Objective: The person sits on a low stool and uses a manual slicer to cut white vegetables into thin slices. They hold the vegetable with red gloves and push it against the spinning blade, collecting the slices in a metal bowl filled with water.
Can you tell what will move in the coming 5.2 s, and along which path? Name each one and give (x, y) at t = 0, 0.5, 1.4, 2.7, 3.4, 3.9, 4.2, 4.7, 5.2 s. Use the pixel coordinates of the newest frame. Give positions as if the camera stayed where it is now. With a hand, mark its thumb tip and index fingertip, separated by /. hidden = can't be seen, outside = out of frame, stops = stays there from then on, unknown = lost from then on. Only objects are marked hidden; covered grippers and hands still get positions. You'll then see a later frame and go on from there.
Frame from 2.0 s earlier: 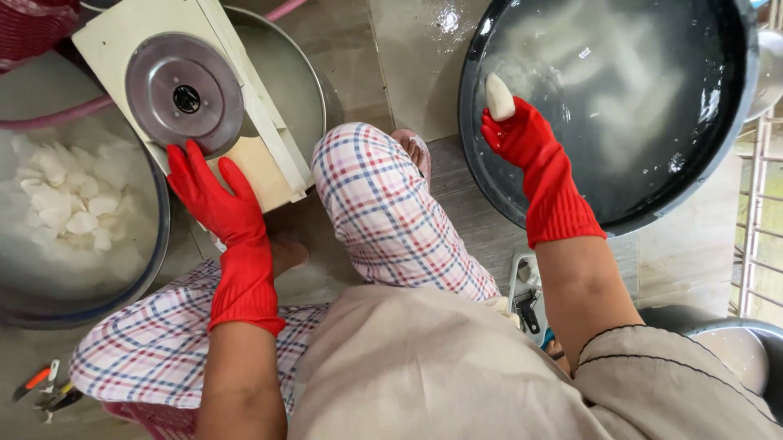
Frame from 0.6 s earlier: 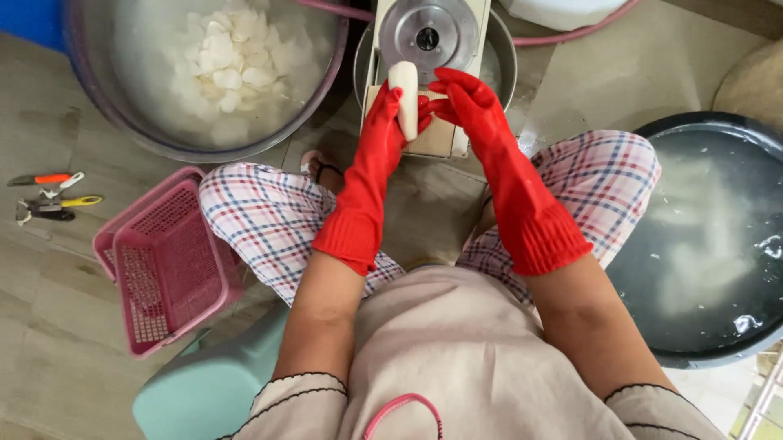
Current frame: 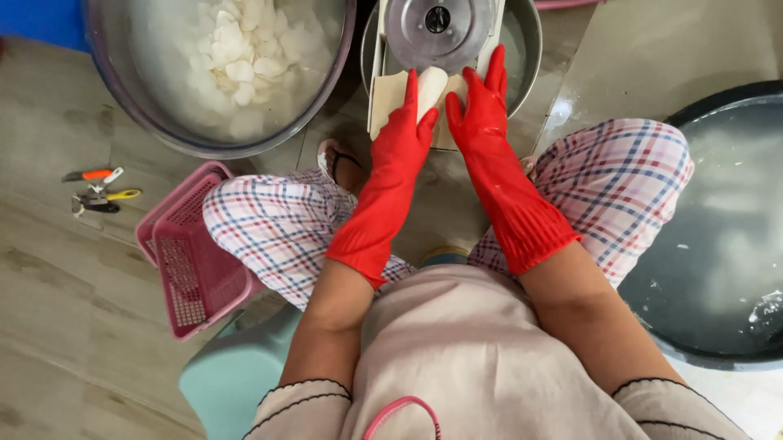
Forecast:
peeled white root vegetable: (428, 92) (438, 83) (436, 103) (441, 95) (443, 70) (444, 65) (440, 111) stops
left hand: (433, 117)/(413, 76) (440, 112)/(429, 71) (437, 135)/(427, 96) (443, 129)/(430, 89) (445, 104)/(435, 64) (445, 99)/(436, 57) (437, 144)/(428, 104) stops

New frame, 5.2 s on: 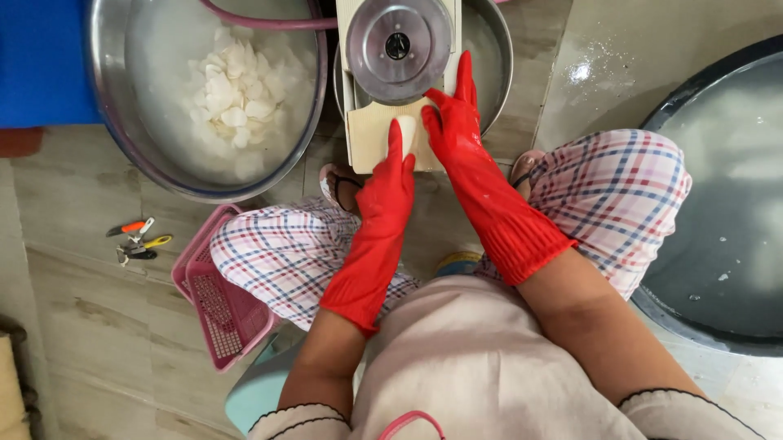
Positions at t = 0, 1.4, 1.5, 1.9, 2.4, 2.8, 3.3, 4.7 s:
peeled white root vegetable: (405, 133) (407, 127) (407, 128) (407, 125) (410, 125) (405, 81) (394, 63) (407, 108)
left hand: (411, 163)/(393, 129) (412, 155)/(395, 120) (411, 158)/(394, 124) (412, 156)/(395, 120) (413, 156)/(396, 117) (412, 113)/(394, 75) (386, 67)/(387, 49) (412, 139)/(397, 100)

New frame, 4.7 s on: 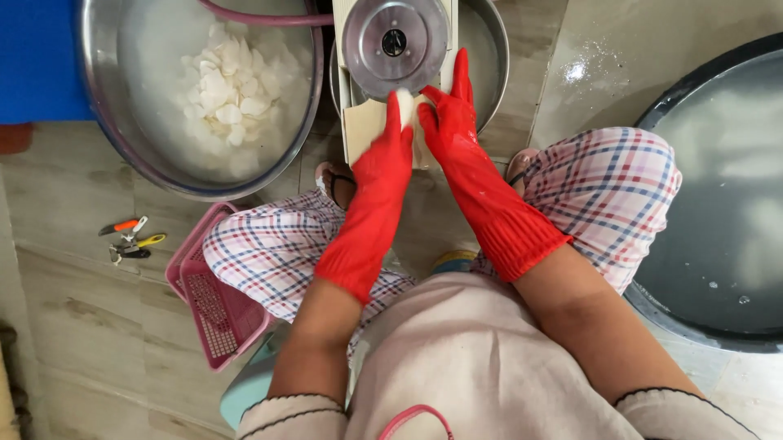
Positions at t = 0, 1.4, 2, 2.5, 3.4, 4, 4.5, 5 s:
peeled white root vegetable: (404, 106) (400, 127) (397, 110) (399, 66) (404, 101) (405, 60) (401, 58) (399, 67)
left hand: (409, 137)/(394, 98) (403, 154)/(386, 117) (400, 136)/(386, 103) (403, 90)/(388, 60) (405, 131)/(396, 94) (410, 81)/(399, 50) (406, 82)/(392, 48) (403, 85)/(388, 55)
right hand: (423, 109)/(418, 87) (423, 110)/(418, 88) (422, 87)/(426, 91) stops

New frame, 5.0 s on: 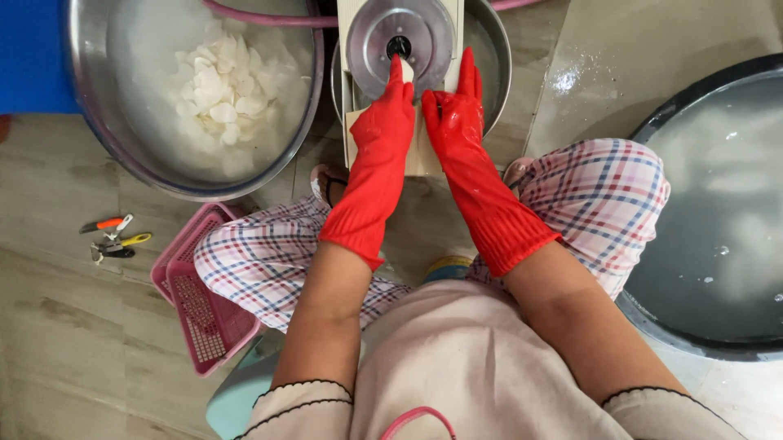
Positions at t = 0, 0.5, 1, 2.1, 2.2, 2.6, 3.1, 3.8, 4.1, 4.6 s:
peeled white root vegetable: (406, 72) (404, 93) (405, 60) (403, 99) (403, 101) (405, 109) (404, 112) hidden hidden hidden
left hand: (410, 90)/(395, 60) (408, 110)/(396, 98) (411, 68)/(402, 71) (411, 102)/(384, 60) (414, 68)/(383, 27) (415, 115)/(391, 76) (413, 119)/(390, 79) (407, 55)/(383, 15) (410, 127)/(391, 88) (410, 125)/(391, 86)

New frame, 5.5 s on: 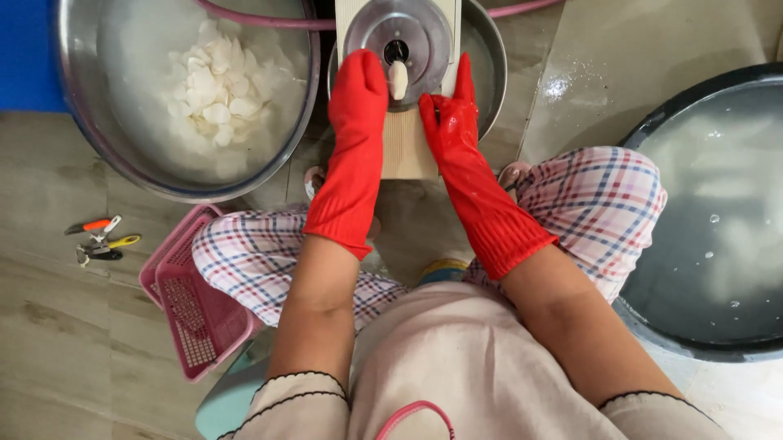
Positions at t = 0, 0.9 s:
peeled white root vegetable: (398, 81) (389, 117)
left hand: (372, 65)/(370, 58) (381, 127)/(378, 122)

